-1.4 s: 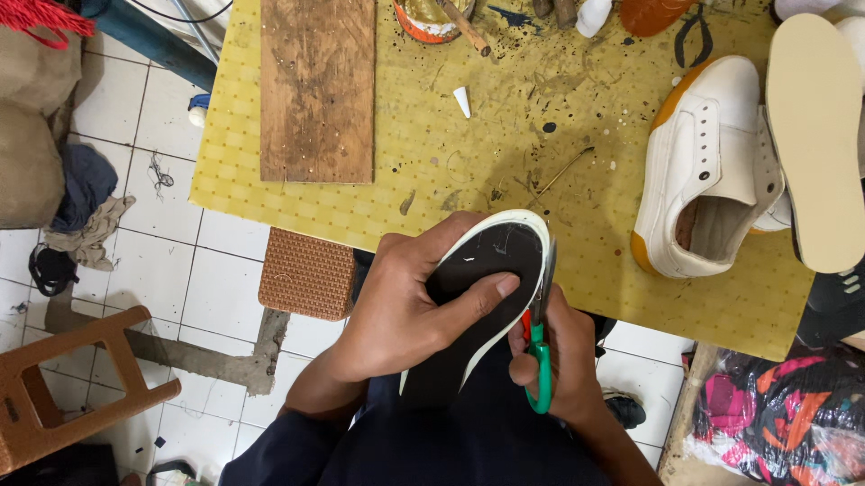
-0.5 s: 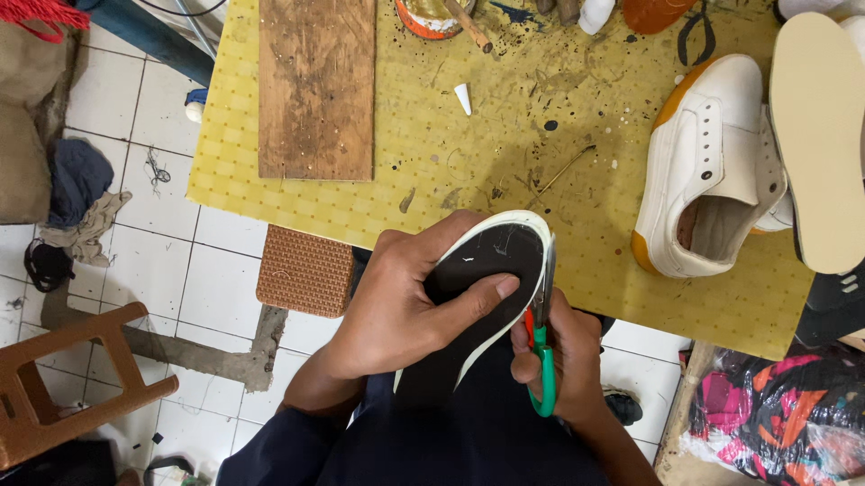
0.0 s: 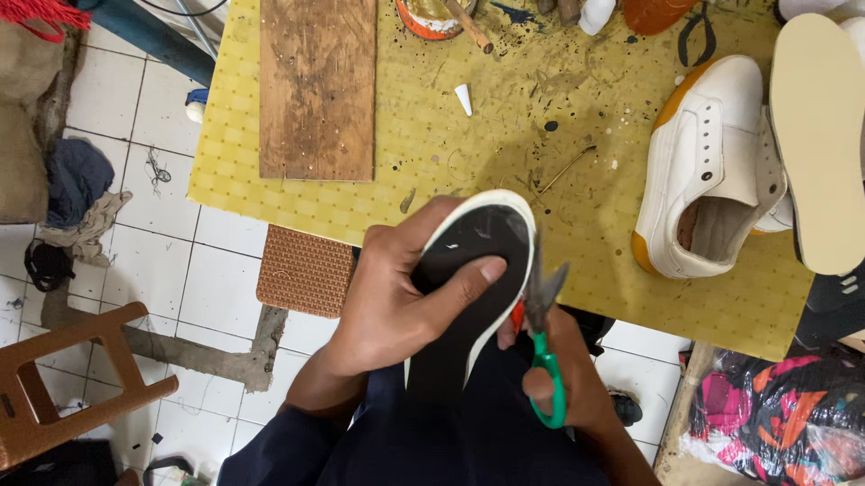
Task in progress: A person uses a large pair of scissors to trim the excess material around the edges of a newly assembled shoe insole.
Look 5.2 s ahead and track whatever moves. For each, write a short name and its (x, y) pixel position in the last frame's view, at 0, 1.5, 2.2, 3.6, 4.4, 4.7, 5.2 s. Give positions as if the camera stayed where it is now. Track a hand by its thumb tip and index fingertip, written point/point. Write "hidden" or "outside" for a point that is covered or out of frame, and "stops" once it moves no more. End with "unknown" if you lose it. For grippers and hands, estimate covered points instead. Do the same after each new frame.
black and cream insole: (466, 290) (473, 320) (457, 322) (412, 303) (416, 302) (406, 304) (418, 327)
scissors with green and orange handles: (538, 331) (551, 330) (555, 335) (548, 331) (527, 326) (521, 337) (539, 335)
left hand: (497, 267)/(497, 229) (523, 310)/(526, 279) (512, 309)/(519, 275) (383, 227)/(463, 233) (475, 357)/(493, 298) (442, 302)/(513, 284) (473, 326)/(475, 266)
right hand: (540, 393)/(505, 338) (545, 391)/(519, 299) (536, 385)/(532, 354) (534, 373)/(515, 317) (503, 363)/(507, 326) (534, 401)/(484, 313) (535, 403)/(512, 302)

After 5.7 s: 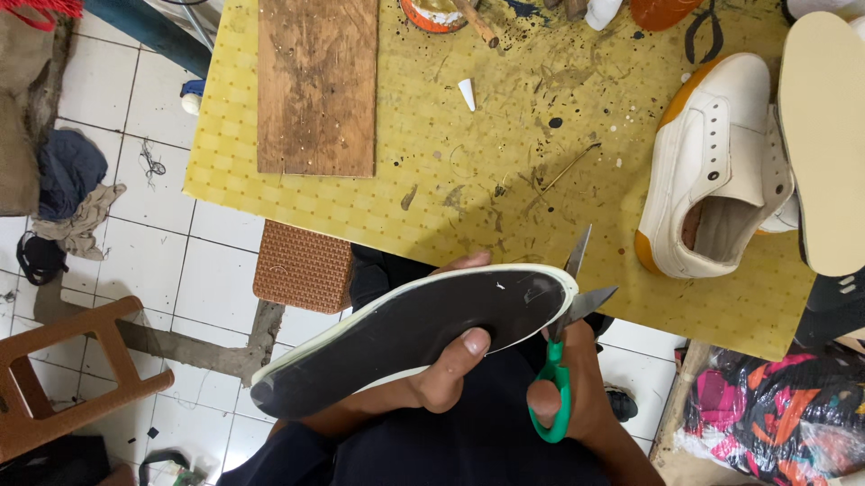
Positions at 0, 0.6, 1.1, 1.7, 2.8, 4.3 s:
black and cream insole: (419, 333) (394, 329) (363, 311) (328, 303) (283, 265) (454, 339)
scissors with green and orange handles: (557, 337) (555, 344) (553, 352) (548, 363) (551, 361) (526, 308)
left hand: (481, 339)/(478, 268) (466, 338)/(471, 259) (449, 331)/(473, 262) (431, 334)/(472, 261) (402, 318)/(456, 255) (529, 235)/(555, 199)
right hand: (548, 400)/(531, 316) (552, 410)/(517, 343) (548, 415)/(530, 366) (540, 432)/(532, 383) (548, 420)/(514, 347) (465, 359)/(484, 309)

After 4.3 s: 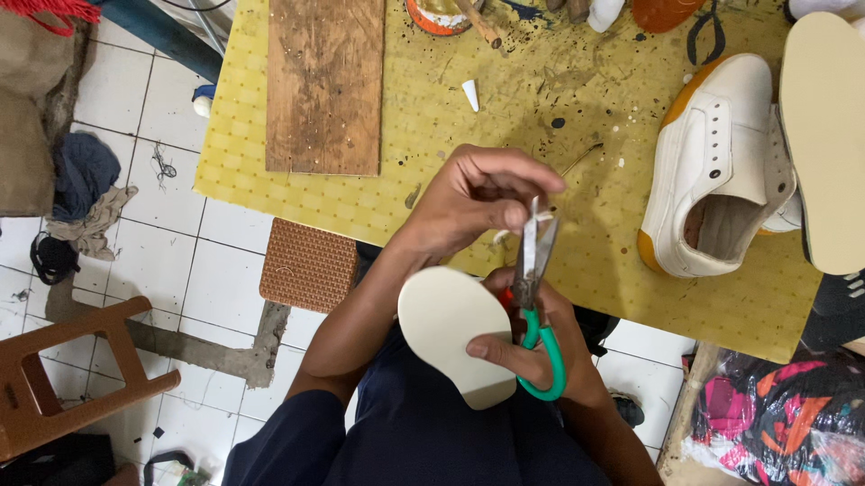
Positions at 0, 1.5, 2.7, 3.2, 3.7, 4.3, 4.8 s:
black and cream insole: (457, 333) (486, 310) (482, 315) (494, 329) (487, 333) stops
scissors with green and orange handles: (528, 304) (541, 342) (540, 353) (545, 353) (541, 358) (546, 366) (548, 371)
left hand: (530, 226)/(556, 192) (485, 300)/(490, 283) (480, 309)/(489, 290) (501, 329)/(506, 309) (494, 334)/(506, 317) (499, 339)/(509, 317) (491, 337)/(502, 319)
right hand: (468, 353)/(487, 305) (478, 414)/(535, 305) (488, 434)/(534, 313) (489, 437)/(533, 315) (493, 436)/(537, 327) (504, 429)/(535, 336) (507, 426)/(538, 343)

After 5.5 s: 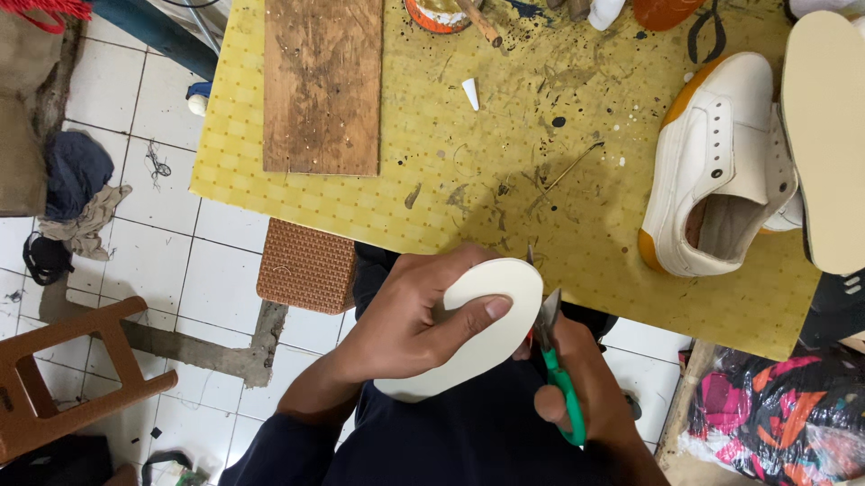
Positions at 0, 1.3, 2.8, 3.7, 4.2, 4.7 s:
black and cream insole: (466, 335) (475, 345) (432, 349) (431, 343) (519, 292) (514, 294)
scissors with green and orange handles: (549, 344) (551, 343) (559, 359) (582, 308) (598, 299) (587, 292)
left hand: (505, 304)/(510, 292) (522, 316)/(536, 292) (488, 329)/(493, 315) (487, 329)/(492, 317) (483, 305)/(498, 270) (524, 360)/(543, 319)
right hand: (557, 409)/(514, 361) (547, 404)/(513, 315) (559, 415)/(526, 353) (597, 337)/(550, 327) (520, 327)/(550, 308) (557, 308)/(537, 264)

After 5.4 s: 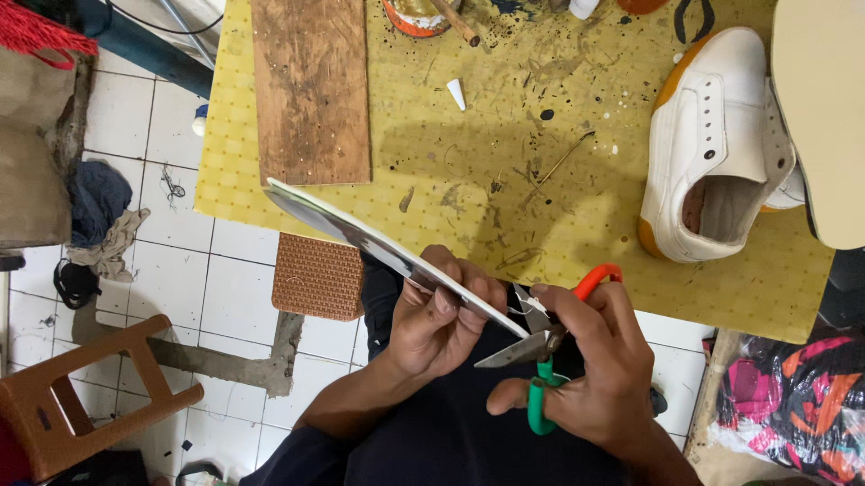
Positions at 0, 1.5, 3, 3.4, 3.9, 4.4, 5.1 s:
black and cream insole: (399, 259) (338, 239) (331, 237) (316, 230) (468, 317) (461, 287) (449, 326)
scissors with green and orange handles: (551, 340) (554, 360) (555, 356) (559, 352) (577, 283) (543, 288) (528, 336)
left hand: (449, 302)/(455, 291) (427, 315)/(442, 303) (429, 314)/(446, 299) (431, 315)/(446, 303) (481, 265)/(500, 248) (468, 263)/(468, 257) (481, 291)/(476, 291)
right hand: (488, 417)/(548, 293) (499, 418)/(540, 315) (498, 414)/(538, 315) (505, 396)/(543, 313) (506, 329)/(530, 285) (494, 333)/(506, 276) (527, 409)/(516, 353)

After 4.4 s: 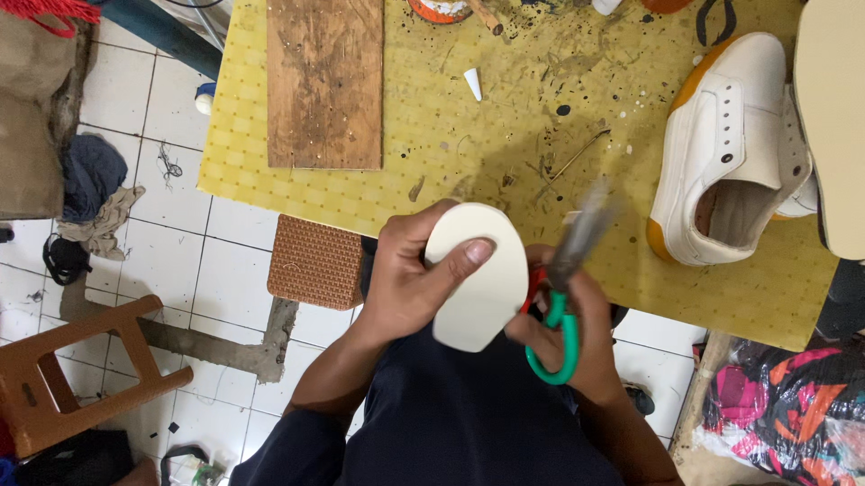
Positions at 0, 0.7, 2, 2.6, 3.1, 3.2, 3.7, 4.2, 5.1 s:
black and cream insole: (478, 278) (468, 316) (452, 324) (449, 328) (451, 328) (460, 298) (479, 249) (479, 274) (522, 287)
scissors with green and orange handles: (557, 283) (543, 330) (550, 338) (555, 339) (557, 332) (560, 300) (542, 286) (530, 276) (568, 191)
left hand: (487, 254)/(486, 248) (503, 282)/(496, 282) (494, 294)/(492, 288) (496, 296)/(493, 291) (495, 296)/(501, 280) (485, 265)/(501, 228) (421, 185)/(515, 170) (473, 244)/(489, 195) (522, 300)/(544, 293)
right hand: (506, 326)/(520, 270) (543, 402)/(527, 347) (544, 393)/(533, 351) (557, 400)/(523, 342) (547, 376)/(543, 347) (538, 368)/(527, 314) (484, 310)/(510, 288) (492, 319)/(485, 288) (570, 239)/(579, 202)

